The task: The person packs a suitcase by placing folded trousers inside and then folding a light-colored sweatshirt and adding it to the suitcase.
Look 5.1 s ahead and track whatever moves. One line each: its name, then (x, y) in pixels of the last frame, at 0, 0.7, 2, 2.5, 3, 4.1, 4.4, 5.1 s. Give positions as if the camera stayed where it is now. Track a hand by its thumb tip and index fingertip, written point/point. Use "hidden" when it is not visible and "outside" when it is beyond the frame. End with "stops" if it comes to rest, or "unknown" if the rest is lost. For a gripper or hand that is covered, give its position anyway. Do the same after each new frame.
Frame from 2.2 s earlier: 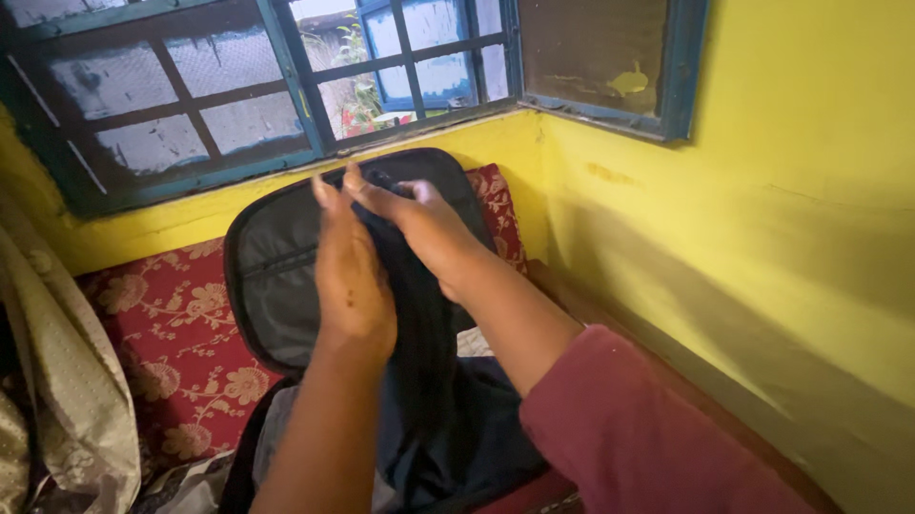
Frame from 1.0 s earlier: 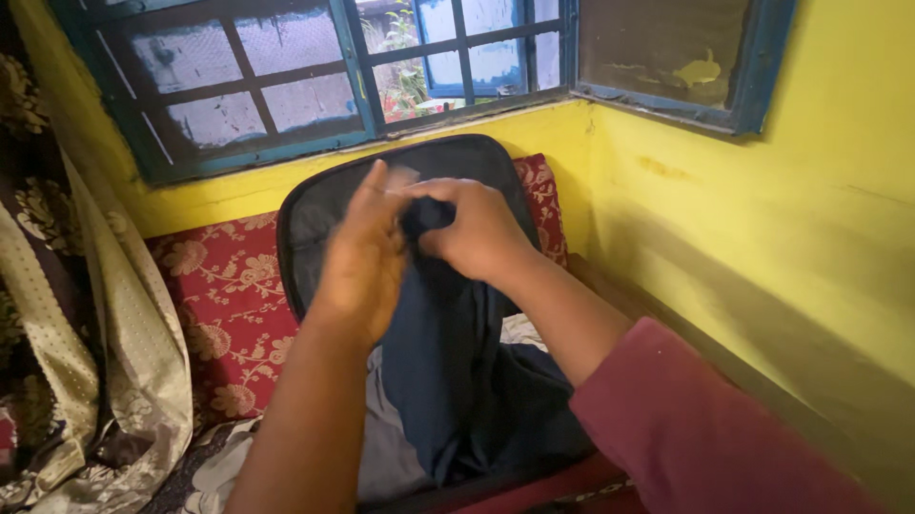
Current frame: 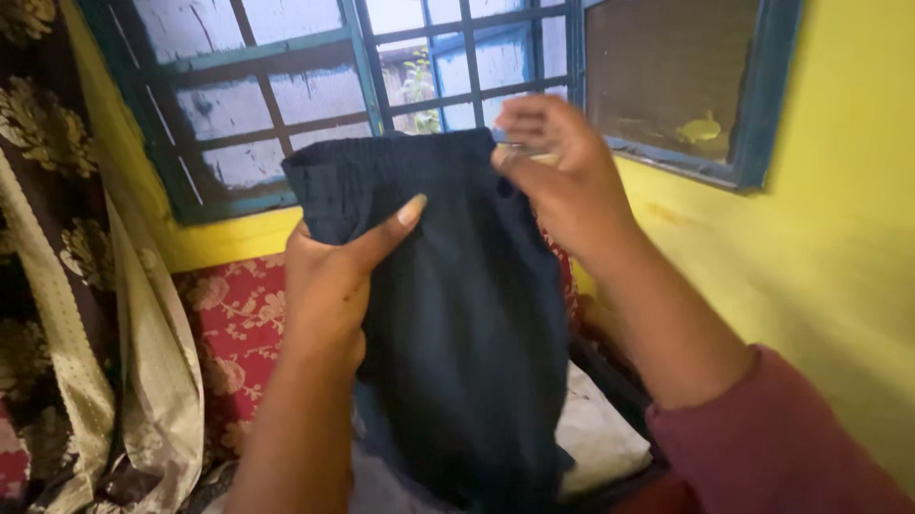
navy blue trousers: (457, 321) (435, 315) (454, 379) (441, 391) (446, 380) (403, 405) (429, 445) (433, 422)
left hand: (423, 222)/(404, 178) (330, 189)/(349, 170) (338, 284)/(347, 257) (349, 281)/(329, 263) (364, 261)/(352, 250) (325, 453)/(354, 427) outside (385, 374)/(381, 368)
right hand: (484, 172)/(479, 120) (444, 217)/(438, 153) (480, 268)/(480, 236) (466, 260)/(468, 250) (476, 250)/(473, 231) (535, 410)/(489, 394) outside (467, 348)/(471, 353)

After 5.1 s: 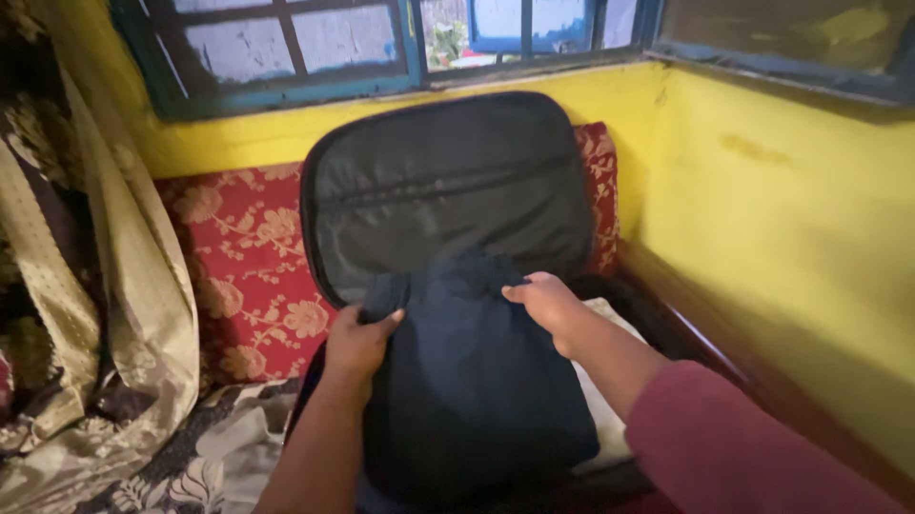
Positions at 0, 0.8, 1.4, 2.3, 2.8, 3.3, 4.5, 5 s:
navy blue trousers: (469, 378) (458, 404) (479, 410) (464, 399) (465, 406) (465, 406) (464, 384) (466, 363)
left hand: (405, 314)/(400, 307) (398, 332)/(382, 329) (440, 311)/(421, 281) (438, 332)/(410, 301) (431, 321)/(408, 296) (437, 338)/(399, 312) (384, 351)/(384, 378) (382, 318)/(369, 329)
right hand: (505, 291)/(506, 296) (429, 329)/(431, 284) (441, 342)/(462, 293) (472, 332)/(495, 298) (460, 314)/(473, 286) (465, 325)/(496, 291) (494, 323)/(496, 354) (512, 307)/(496, 317)

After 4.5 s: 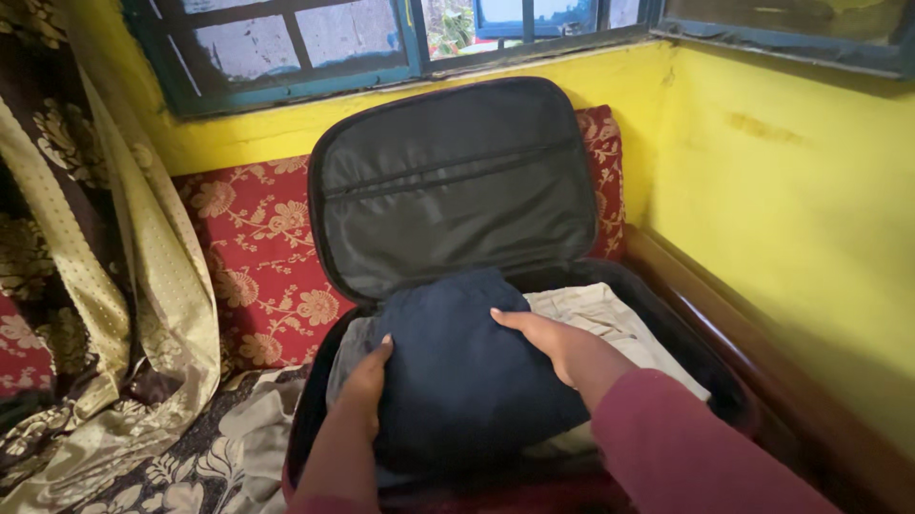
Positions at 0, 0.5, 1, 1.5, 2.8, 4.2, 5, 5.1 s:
navy blue trousers: (465, 371) (463, 349) (557, 301) (590, 336) (590, 345) (600, 347) stops
left hand: (388, 341)/(389, 368) (384, 307)/(373, 319) (471, 270)/(473, 285) (494, 308)/(502, 321) (575, 318)/(548, 283) (266, 392)/(222, 359) (248, 455)/(220, 419) (260, 471)/(230, 435)
right hand: (494, 313)/(497, 343) (511, 296)/(495, 306) (617, 263)/(588, 275) (647, 294)/(633, 311) (575, 322)/(578, 282) (302, 405)/(321, 345) (254, 460)/(262, 397) (264, 464)/(262, 401)

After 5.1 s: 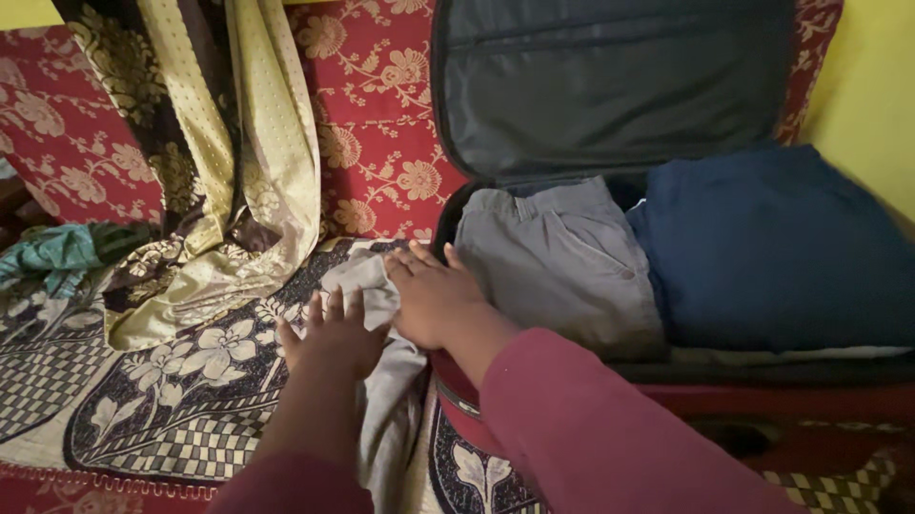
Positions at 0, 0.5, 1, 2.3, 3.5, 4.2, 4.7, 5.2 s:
light gray sweatshirt: (392, 374) (381, 364) (378, 331) (394, 326) hidden (747, 234) (723, 241) (719, 236)
left hand: (386, 321)/(354, 284) (390, 375)/(373, 336) (381, 387)/(372, 364) (383, 203)/(386, 184) outside (599, 226)/(618, 185) (573, 226)/(581, 217) (509, 217)/(477, 198)
right hand: (394, 314)/(391, 255) (388, 341)/(379, 315) (404, 347)/(409, 334) (374, 283)/(394, 213) unknown

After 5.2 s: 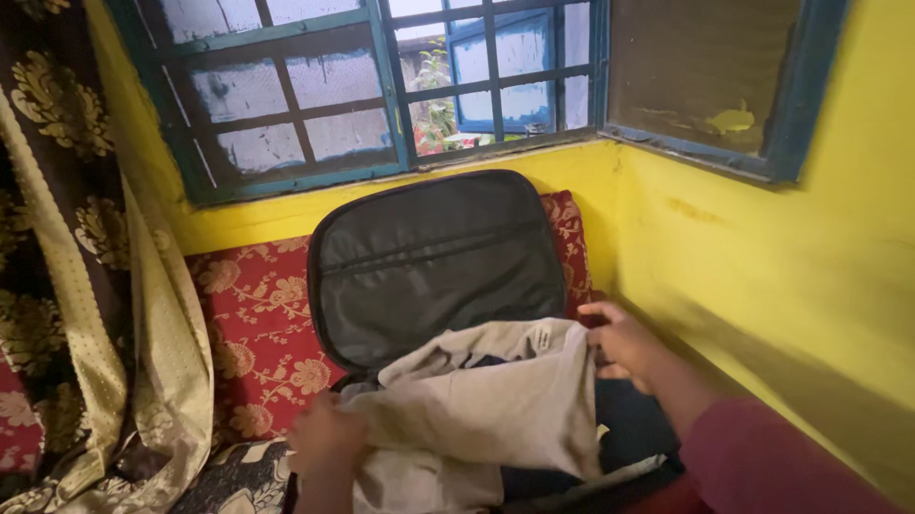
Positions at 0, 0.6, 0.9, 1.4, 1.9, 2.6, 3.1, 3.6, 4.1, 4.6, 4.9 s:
light gray sweatshirt: (472, 411) (416, 380) (432, 336) (409, 321) (435, 365) (438, 373) (439, 367) (451, 388) (456, 388) (464, 355) (485, 362)
left hand: (357, 411)/(335, 398) (499, 364)/(437, 300) (383, 284)/(372, 252) (352, 194)/(393, 201) (392, 217)/(406, 238) (391, 232)/(371, 222) (406, 223)/(392, 227) (417, 212)/(435, 211) (367, 205)/(417, 188) (425, 222)/(385, 157) (463, 210)/(465, 182)
right hand: (586, 332)/(579, 313) (484, 248)/(464, 235) (469, 245)/(476, 215) (403, 226)/(425, 223) (412, 236)/(430, 229) (459, 226)/(454, 233) (474, 201)/(474, 220) (428, 225)/(432, 217) (431, 215)/(440, 212) (475, 205)/(450, 190) (493, 194)/(472, 179)

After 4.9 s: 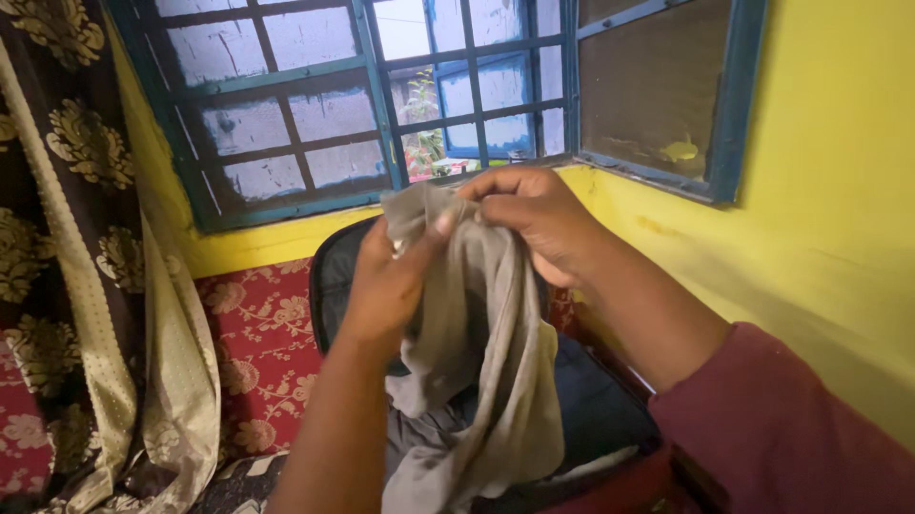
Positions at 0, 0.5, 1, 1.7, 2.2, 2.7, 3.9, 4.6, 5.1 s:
light gray sweatshirt: (472, 357) (471, 367) (427, 336) (415, 289) (434, 315) (441, 345) (452, 386) (425, 359) (412, 365)
left hand: (452, 232)/(454, 210) (421, 190)/(396, 184) (347, 186)/(317, 195) (284, 180)/(250, 184) (241, 206)/(239, 209) (269, 256)/(266, 251) (431, 275)/(426, 274) (376, 249)/(364, 245) (352, 248)/(332, 246)
right hand: (477, 219)/(460, 207) (457, 285)/(460, 243) (439, 341)/(451, 330) (533, 242)/(541, 239) (527, 263)/(522, 267) (544, 275)/(539, 288) (449, 293)/(432, 295) (483, 350)/(491, 346) (504, 389)/(493, 385)

